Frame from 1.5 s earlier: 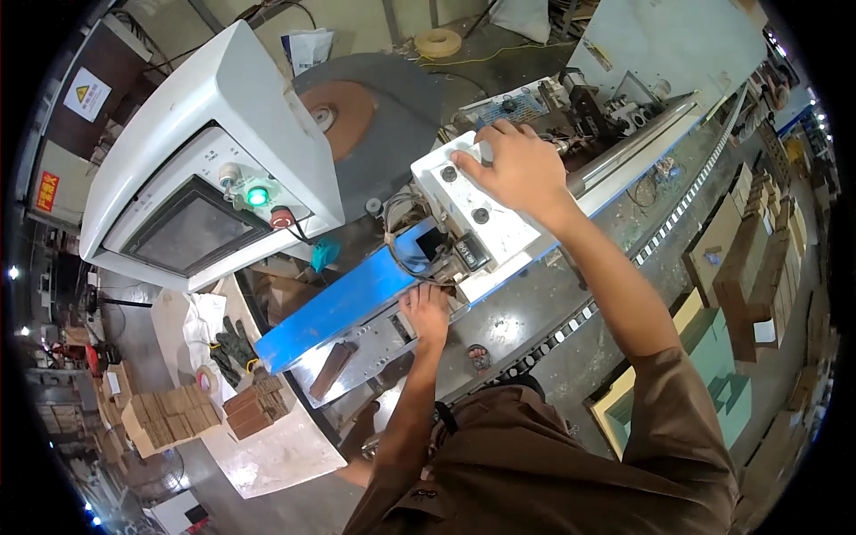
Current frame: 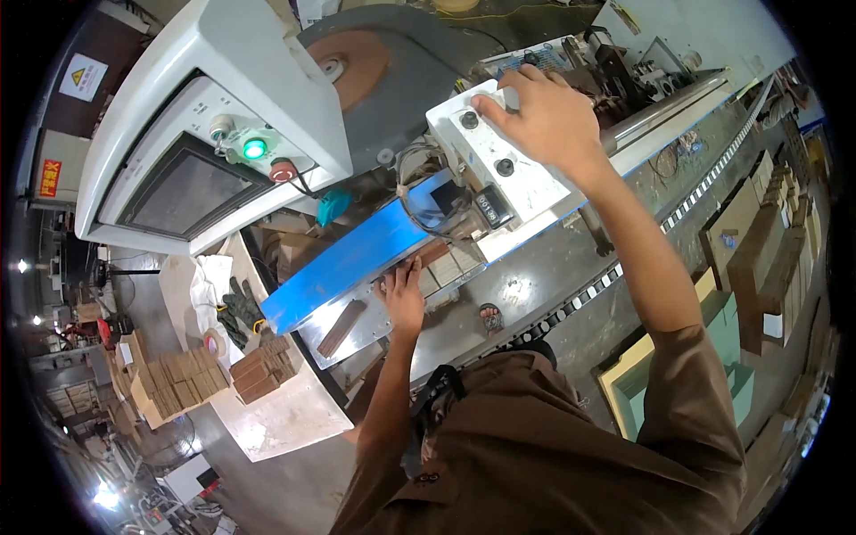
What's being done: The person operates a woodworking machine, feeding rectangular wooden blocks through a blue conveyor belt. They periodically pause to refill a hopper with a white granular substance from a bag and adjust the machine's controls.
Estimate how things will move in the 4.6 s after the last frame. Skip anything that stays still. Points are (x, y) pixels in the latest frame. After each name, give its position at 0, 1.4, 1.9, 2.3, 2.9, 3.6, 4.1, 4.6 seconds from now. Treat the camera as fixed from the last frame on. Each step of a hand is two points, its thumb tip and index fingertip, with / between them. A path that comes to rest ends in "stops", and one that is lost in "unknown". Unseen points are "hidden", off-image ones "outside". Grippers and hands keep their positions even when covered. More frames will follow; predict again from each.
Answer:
brown wooden strip: (341, 328) (345, 329) (376, 307) (418, 260) (414, 260) hidden hidden hidden
brown wooden strip: hidden hidden (341, 329) (341, 329) (341, 329) (338, 329) (367, 313) (424, 256)
left hand: (410, 281)/(415, 259) (354, 336)/(338, 322) (379, 320)/(366, 302) (416, 274)/(419, 256) (426, 270)/(429, 253) (363, 319)/(338, 313) (381, 319)/(366, 301) (419, 277)/(420, 255)
right hand: (482, 104)/(510, 87) (475, 109)/(502, 95) (480, 105)/(508, 91) (479, 103)/(506, 89) (471, 112)/(498, 96) (464, 110)/(493, 95) (480, 106)/(508, 90) (480, 102)/(508, 86)

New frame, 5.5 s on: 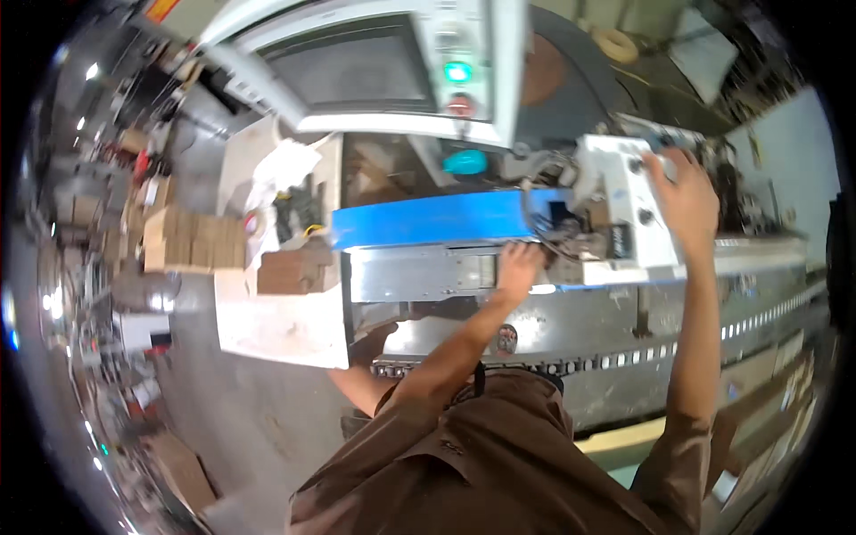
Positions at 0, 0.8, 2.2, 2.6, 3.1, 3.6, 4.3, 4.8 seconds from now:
small stack of brown wooden strips: (281, 281) (281, 281) (307, 307) (377, 300) (384, 276) stops
brown wooden strip: hidden hidden hidden hidden hidden (480, 270) (501, 255) (510, 253)
left hand: (532, 267)/(538, 256) (272, 308)/(272, 311) (287, 310)/(301, 305) (343, 315)/(355, 308) (374, 290)/(345, 266) (458, 283)/(458, 260) (496, 274)/(509, 255) (519, 267)/(520, 254)
right hand: (652, 159)/(668, 161) (396, 263)/(397, 252) (313, 300)/(328, 296) (380, 290)/(396, 287) (441, 307)/(448, 278) (667, 206)/(699, 167) (645, 203)/(671, 173) (639, 212)/(674, 167)

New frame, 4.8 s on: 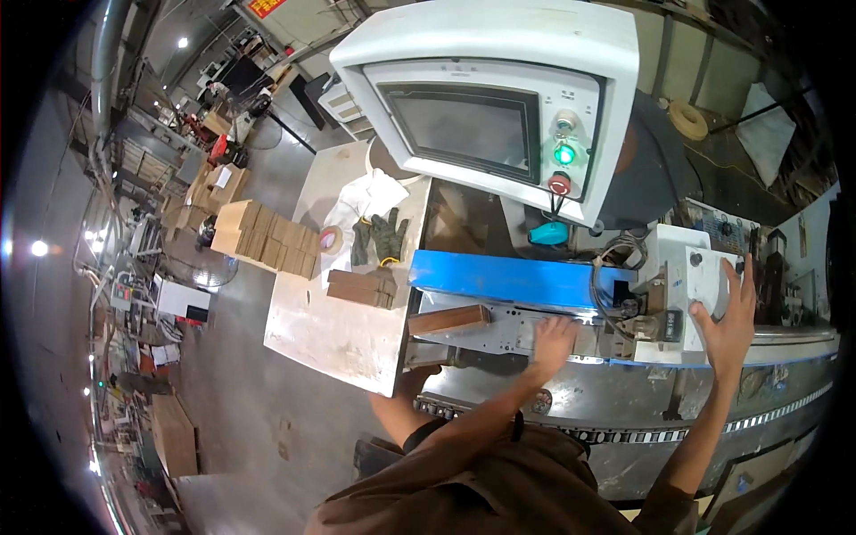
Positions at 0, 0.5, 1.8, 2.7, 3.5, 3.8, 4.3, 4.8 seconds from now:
brown wooden strip: hidden (455, 319) (557, 321) hidden hidden hidden hidden hidden
brown wooden strip: hidden hidden hidden (460, 313) (541, 320) (541, 312) (551, 321) (569, 321)
left hand: (573, 336)/(577, 324) (466, 332)/(461, 305) (543, 335)/(566, 325) (461, 324)/(455, 308) (538, 330)/(541, 315) (528, 324)/(543, 312) (529, 331)/(550, 318) (566, 338)/(581, 325)

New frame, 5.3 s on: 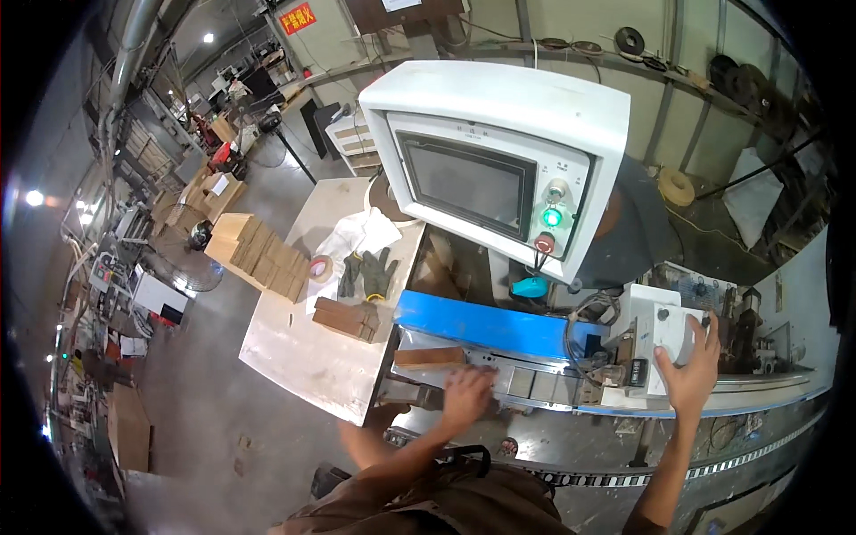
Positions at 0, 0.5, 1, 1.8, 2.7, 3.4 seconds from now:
brown wooden strip: (428, 354) (433, 354) (521, 375) (522, 371) (553, 369) (565, 370)
left hand: (487, 386)/(495, 372) (434, 367)/(435, 344) (509, 384)/(522, 366) (518, 379)/(531, 364) (548, 381)/(562, 368) (563, 379)/(571, 366)

